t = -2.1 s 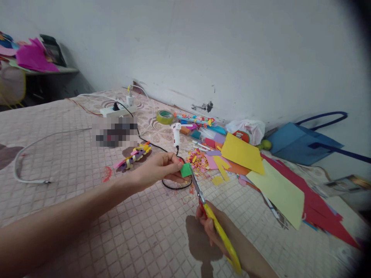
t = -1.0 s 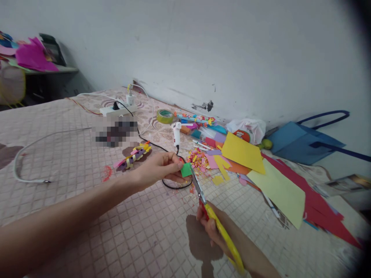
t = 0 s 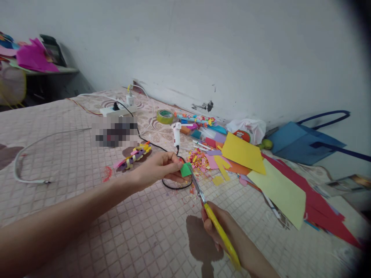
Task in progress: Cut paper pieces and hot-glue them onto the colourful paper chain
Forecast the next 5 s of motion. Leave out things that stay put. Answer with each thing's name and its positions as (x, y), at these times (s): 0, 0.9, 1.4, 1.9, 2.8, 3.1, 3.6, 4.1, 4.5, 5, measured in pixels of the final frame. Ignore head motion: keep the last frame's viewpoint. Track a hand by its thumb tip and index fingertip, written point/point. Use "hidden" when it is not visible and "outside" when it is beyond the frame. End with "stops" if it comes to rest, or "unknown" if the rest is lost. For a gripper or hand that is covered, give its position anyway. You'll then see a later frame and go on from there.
right hand: (197, 215)/(205, 225) (199, 216)/(198, 222) (199, 219)/(198, 222) (202, 217)/(200, 221) (201, 218)/(201, 224) (199, 217)/(200, 223) (197, 214)/(203, 228) (201, 219)/(200, 223) (199, 213)/(201, 223) (198, 219)/(204, 227)

